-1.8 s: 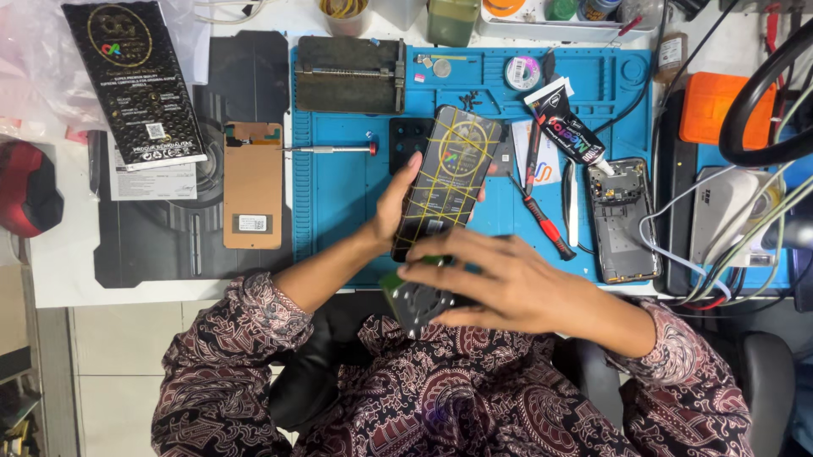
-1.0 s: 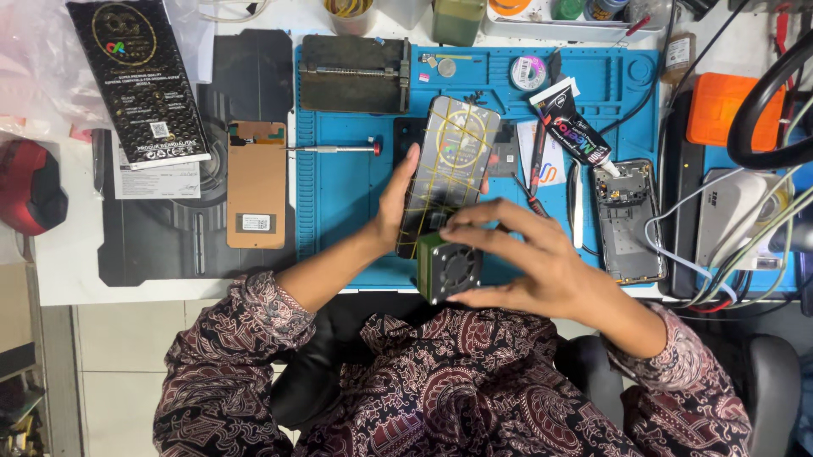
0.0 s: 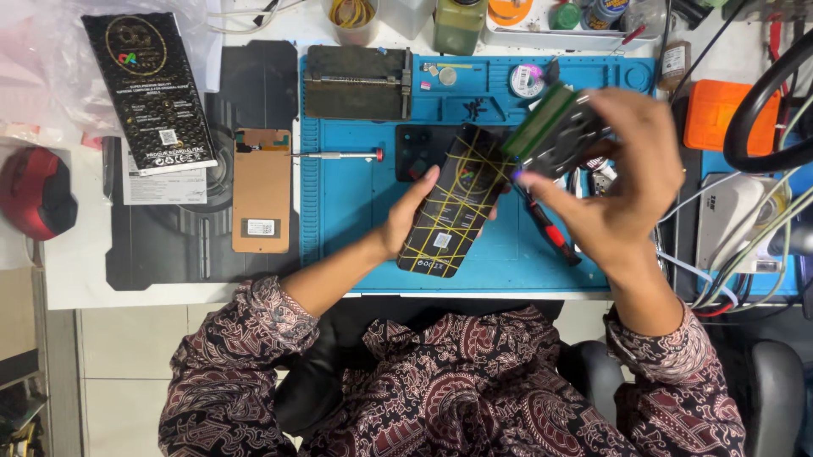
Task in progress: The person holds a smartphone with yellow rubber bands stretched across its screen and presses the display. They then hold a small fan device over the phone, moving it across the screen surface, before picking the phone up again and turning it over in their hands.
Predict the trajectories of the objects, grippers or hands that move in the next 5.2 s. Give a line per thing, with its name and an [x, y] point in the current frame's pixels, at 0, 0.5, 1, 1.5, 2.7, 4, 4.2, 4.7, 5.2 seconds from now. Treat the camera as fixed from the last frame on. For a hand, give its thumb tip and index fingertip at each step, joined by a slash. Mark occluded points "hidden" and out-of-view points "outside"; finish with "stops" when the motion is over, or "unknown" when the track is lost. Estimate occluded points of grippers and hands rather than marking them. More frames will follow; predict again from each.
smartphone wrapped in yellow rubber bands: [456, 201] [450, 190] [455, 193] [459, 193] [472, 195] [451, 235] [451, 238] [453, 242] [464, 241]
small green and black fan device: [556, 135] [431, 305] [466, 227] [612, 146] [510, 215] [544, 228] [544, 206] [539, 231] [432, 243]
left hand: [431, 167]/[488, 180] [419, 153]/[484, 163] [427, 158]/[487, 173] [432, 155]/[494, 166] [453, 183]/[471, 158] [435, 272]/[422, 196] [430, 272]/[413, 199] [432, 277]/[409, 209] [432, 275]/[409, 202]
right hand: [512, 184]/[579, 109] [436, 322]/[436, 261] [459, 259]/[491, 194] [543, 187]/[632, 121] [495, 249]/[535, 179] [540, 263]/[559, 191] [530, 244]/[548, 172] [534, 265]/[539, 197] [440, 285]/[432, 213]

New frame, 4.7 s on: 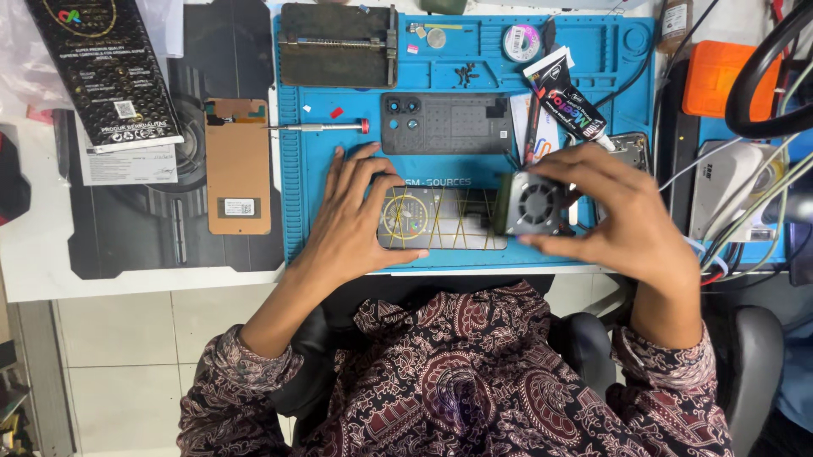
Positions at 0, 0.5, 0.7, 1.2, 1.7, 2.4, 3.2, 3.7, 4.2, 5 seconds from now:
smartphone wrapped in yellow rubber bands: [443, 218] [454, 216] [450, 218] [437, 213] [432, 215] [443, 208] [432, 209] [429, 204] [411, 191] [413, 192]
small green and black fan device: [532, 204] [422, 219] [434, 224] [472, 207] [498, 228] [407, 208] [466, 216] [663, 301] [801, 390] outside
left hand: [422, 254]/[397, 185] [422, 252]/[397, 177] [418, 251]/[396, 178] [416, 250]/[392, 181] [411, 250]/[387, 182] [413, 248]/[391, 172] [414, 244]/[390, 177] [405, 239]/[383, 172] [393, 225]/[371, 160] [393, 224]/[373, 159]
right hand: [526, 240]/[532, 169] [432, 263]/[421, 189] [440, 260]/[427, 191] [469, 245]/[476, 177] [500, 263]/[497, 196] [420, 244]/[404, 170] [467, 248]/[466, 182] [645, 327]/[772, 263] outside outside

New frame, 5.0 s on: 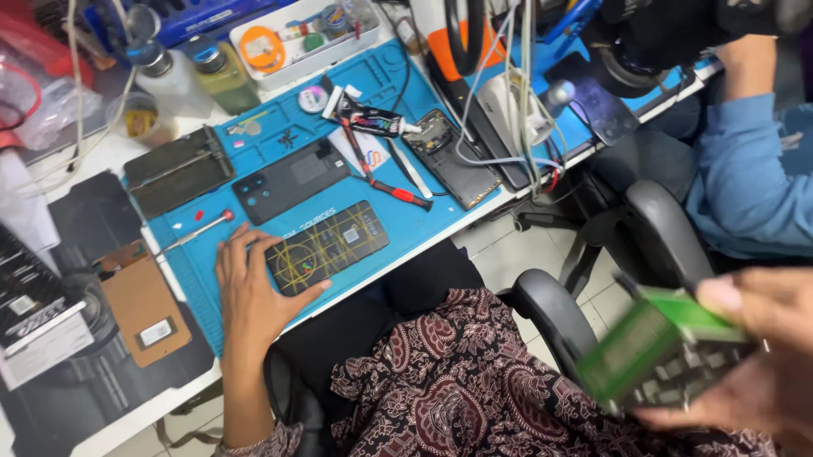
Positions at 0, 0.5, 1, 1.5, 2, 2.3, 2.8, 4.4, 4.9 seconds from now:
smartphone wrapped in yellow rubber bands: [327, 249] [338, 246] [346, 246] [350, 250] [350, 248] [350, 246] [343, 252] stops
small green and black fan device: [663, 354] [506, 312] [320, 248] [315, 216] [327, 281] [308, 247] [337, 250] [329, 267] [370, 235]
left hand: [325, 283]/[277, 242] [343, 281]/[290, 238] [354, 284]/[297, 231] [346, 291]/[302, 242] [341, 298]/[301, 245] stops
right hand: [614, 387]/outside [529, 353]/[501, 281] [341, 270]/[306, 224] [331, 255]/[304, 197] [349, 296]/[300, 240] [329, 274]/[294, 218] [359, 273]/[324, 223] [357, 290]/[317, 240] [387, 260]/[362, 205]

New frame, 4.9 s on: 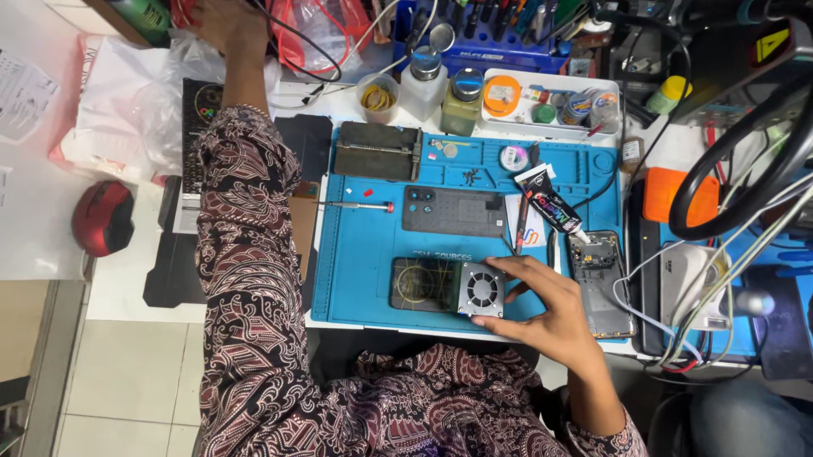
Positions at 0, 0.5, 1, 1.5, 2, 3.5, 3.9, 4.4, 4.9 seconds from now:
small green and black fan device: [478, 288] [440, 287] [420, 286] [419, 262] [418, 265] [434, 295] [533, 264] [462, 306] [423, 273]
right hand: [477, 318]/[489, 261] [444, 320]/[446, 259] [429, 311]/[426, 251] [421, 299]/[420, 237] [422, 298]/[423, 240] [446, 324]/[434, 256] [528, 292]/[543, 232] [470, 337]/[466, 276] [426, 304]/[427, 242]

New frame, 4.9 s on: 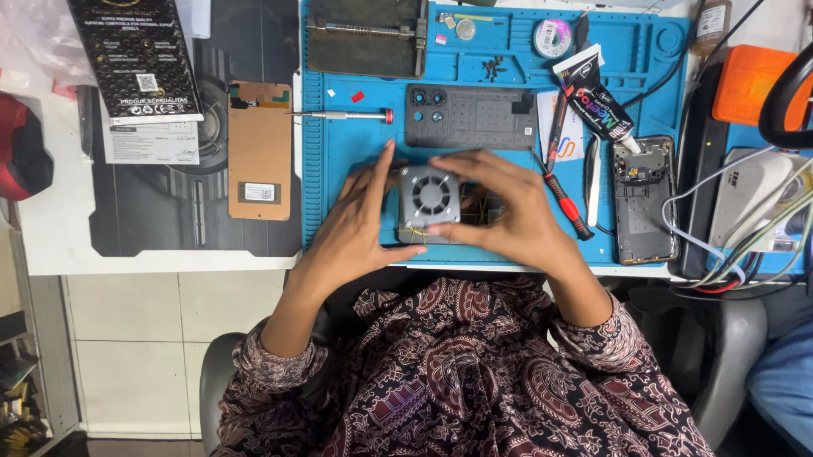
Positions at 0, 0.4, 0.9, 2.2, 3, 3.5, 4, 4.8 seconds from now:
small green and black fan device: [429, 197] [477, 174] [521, 218] [418, 227] [539, 206] [428, 227] [411, 214] [540, 224]
right hand: [433, 232]/[434, 159] [476, 211]/[488, 138] [522, 251]/[530, 181] [428, 261]/[422, 179] [537, 239]/[562, 152] [439, 261]/[440, 174] [422, 250]/[422, 165] [539, 259]/[562, 176]

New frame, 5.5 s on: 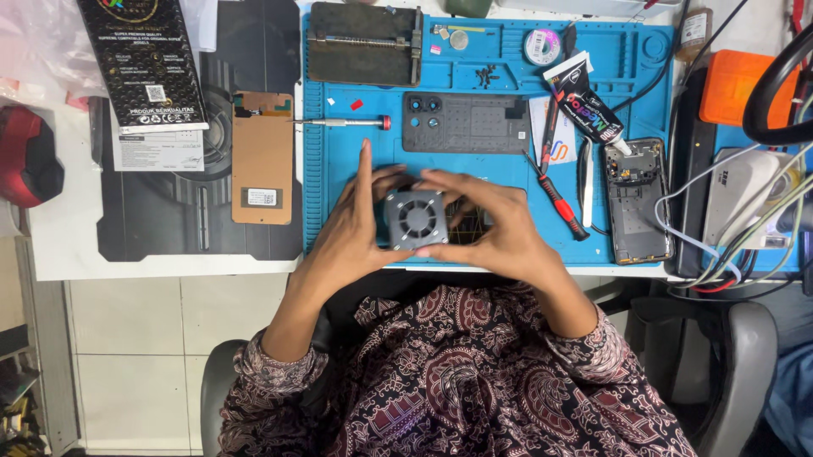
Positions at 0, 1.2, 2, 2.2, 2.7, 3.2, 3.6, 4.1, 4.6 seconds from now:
small green and black fan device: [415, 218] [442, 190] [444, 241] [411, 227] [414, 239] [415, 235] [414, 220] [523, 185] [459, 235]
left hand: [415, 254]/[360, 143] [418, 254]/[363, 145] [417, 255]/[369, 146] [414, 257]/[369, 146] [420, 258]/[377, 144] stops
right hand: [426, 254]/[428, 170] [444, 230]/[460, 142] [454, 277]/[453, 192] [425, 262]/[423, 179] [428, 268]/[418, 198] [429, 268]/[419, 193] [423, 256]/[427, 172] [514, 221]/[556, 135] [467, 272]/[475, 184]

